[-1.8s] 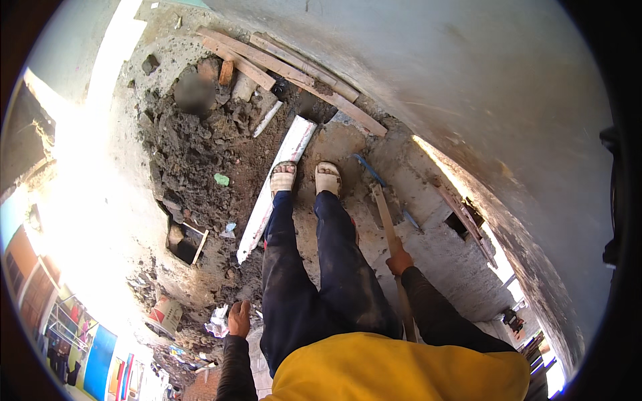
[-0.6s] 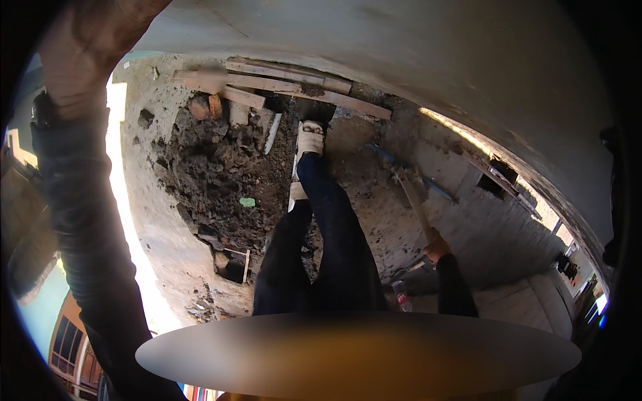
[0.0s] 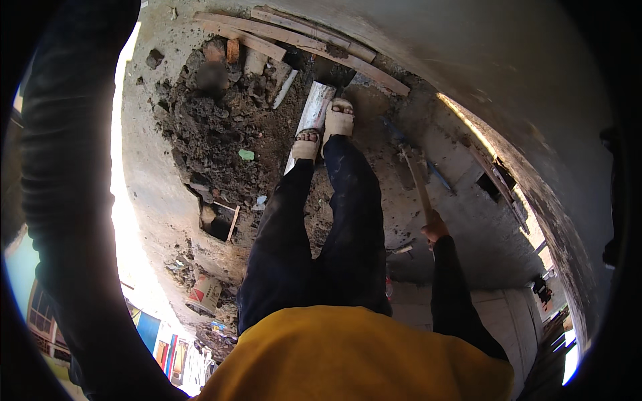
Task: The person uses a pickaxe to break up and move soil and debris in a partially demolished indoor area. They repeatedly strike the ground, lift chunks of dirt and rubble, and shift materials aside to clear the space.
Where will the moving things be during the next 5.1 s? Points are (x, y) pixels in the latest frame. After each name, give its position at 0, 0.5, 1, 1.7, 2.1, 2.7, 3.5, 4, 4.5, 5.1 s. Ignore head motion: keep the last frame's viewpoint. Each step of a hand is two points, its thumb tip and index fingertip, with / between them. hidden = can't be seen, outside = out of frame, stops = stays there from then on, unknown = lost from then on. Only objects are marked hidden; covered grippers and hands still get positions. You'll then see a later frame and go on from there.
wooden-handled hoe: (421, 192) (423, 193) (423, 192) (443, 198) (437, 190) (393, 186) (313, 230) (327, 285) (367, 289) (384, 277)
right hand: (425, 231)/(432, 211) (422, 227)/(431, 214) (422, 223)/(432, 210) (435, 206)/(440, 198) (444, 214)/(447, 204) (418, 223)/(422, 196) (332, 230)/(338, 216) (286, 219)/(295, 203) (273, 153)/(273, 139) (195, 173)/(191, 161)

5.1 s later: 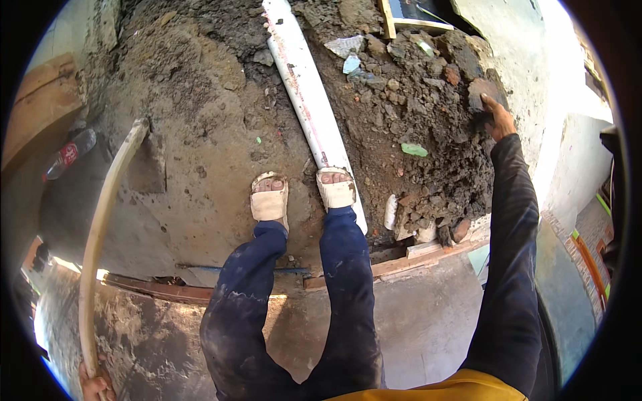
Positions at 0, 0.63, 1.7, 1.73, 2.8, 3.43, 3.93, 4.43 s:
wooden-handled hoe: (96, 231) (92, 244) hidden hidden hidden (85, 214) (87, 220) (81, 229)
broken orange brick chunk: (483, 94) (285, 85) (274, 92) stops
long muddy brick: (497, 85) (497, 85) (499, 100) (498, 96) (301, 135) (306, 133) (301, 137) (315, 133)
left hand: (101, 378)/(98, 364) (93, 373)/(91, 353) unknown
right hand: (483, 93)/(485, 101) (276, 105)/(308, 88) (499, 120)/(516, 122) (497, 115)/(516, 117) (299, 176)/(325, 158) (310, 144)/(329, 133) (307, 146)/(331, 141) (395, 186)/(408, 195)

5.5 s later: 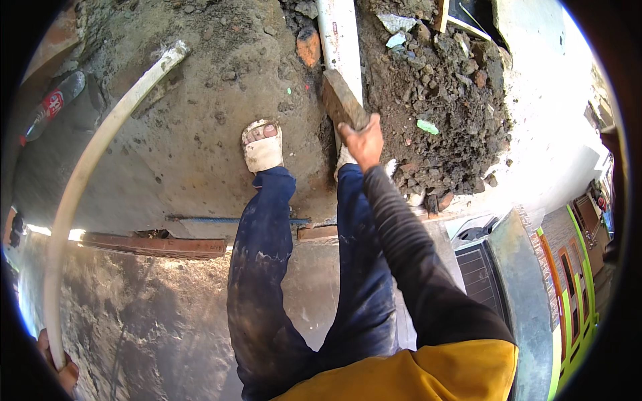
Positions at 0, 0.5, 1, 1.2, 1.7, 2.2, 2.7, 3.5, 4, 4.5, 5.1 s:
wooden-handled hoe: hidden (83, 170) (70, 215) (66, 224) (70, 236) (65, 281) (61, 292) (71, 277) (90, 279) (281, 339) (476, 240)
long muddy brick: (344, 103) (330, 130) stops
right hand: (343, 124)/(363, 119) (332, 184)/(347, 179) (392, 237)/(397, 236) (388, 228)/(397, 224) (371, 225)/(381, 223) (415, 256)/(413, 251) (403, 246)/(399, 242) (353, 287)/(352, 283) (342, 285)/(346, 279) (285, 329)/(264, 285) (489, 235)/(477, 219)

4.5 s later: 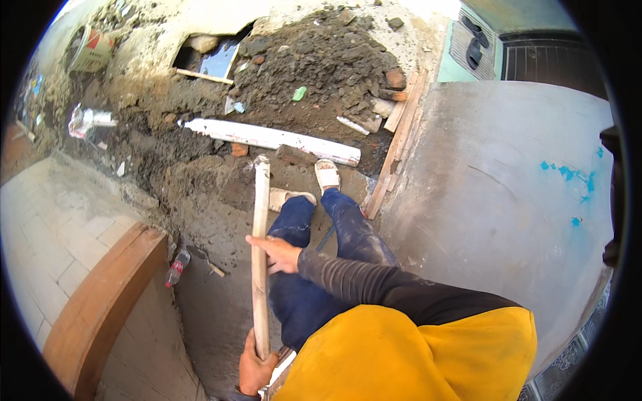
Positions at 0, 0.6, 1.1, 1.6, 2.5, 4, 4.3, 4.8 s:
wooden-handled hoe: (260, 246) (341, 82) (312, 99) (304, 162) (281, 108) (267, 174) (276, 180) (238, 213)
left hand: (274, 353)/(253, 328) (311, 169)/(304, 156) (302, 164)/(295, 156) (300, 250)/(292, 241) (276, 180)/(268, 174) (264, 262)/(256, 255) (249, 268)/(242, 258) (197, 251)/(195, 243)
right hand: (254, 237)/(267, 237) (333, 70)/(334, 76) (306, 88)/(311, 93) (292, 176)/(299, 176) (276, 111)/(279, 113) (258, 190)/(265, 188) (265, 191)/(269, 195) (250, 199)/(251, 202)

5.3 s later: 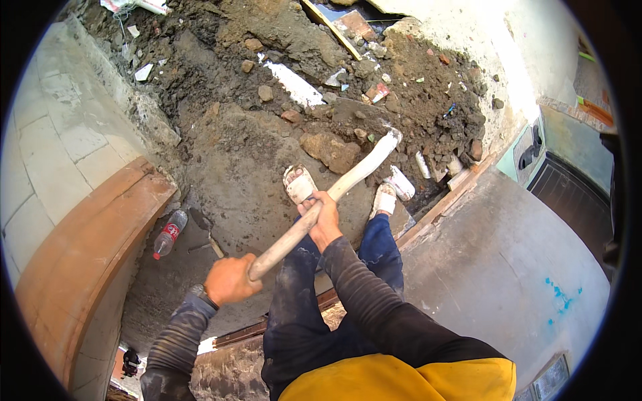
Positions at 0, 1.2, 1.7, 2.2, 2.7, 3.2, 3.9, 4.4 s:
wooden-handled hoe: (329, 198) (216, 230) (207, 239) (234, 236) (370, 234) (490, 175) (452, 164) (410, 203)
large brown lump of rubble: (331, 150) (322, 143) (274, 7) hidden hidden hidden hidden hidden
left hand: (259, 282)/(252, 266) (226, 337)/(227, 337) (223, 329)/(223, 332) (257, 339)/(248, 334) (326, 357)/(310, 349) (433, 216)/(435, 204) (415, 225)/(410, 208) (376, 297)/(366, 284)
right hand: (316, 190)/(316, 196) (322, 149)/(349, 149) outside/(314, 1) (221, 226)/(235, 229) (356, 224)/(351, 227) (491, 163)/(484, 162) (441, 157)/(441, 159) (397, 214)/(398, 212)

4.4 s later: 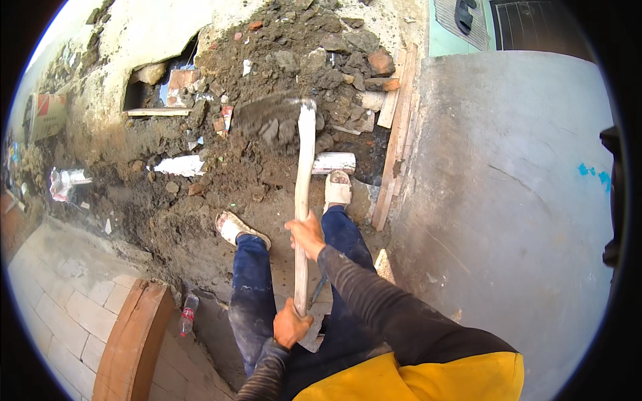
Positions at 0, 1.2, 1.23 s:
wooden-handled hoe: (302, 200) (337, 187) (337, 178)
left hand: (310, 316)/(297, 307) (313, 306)/(304, 299) (313, 297)/(304, 290)
right hand: (289, 224)/(298, 217) (313, 221)/(320, 217) (314, 208)/(321, 206)

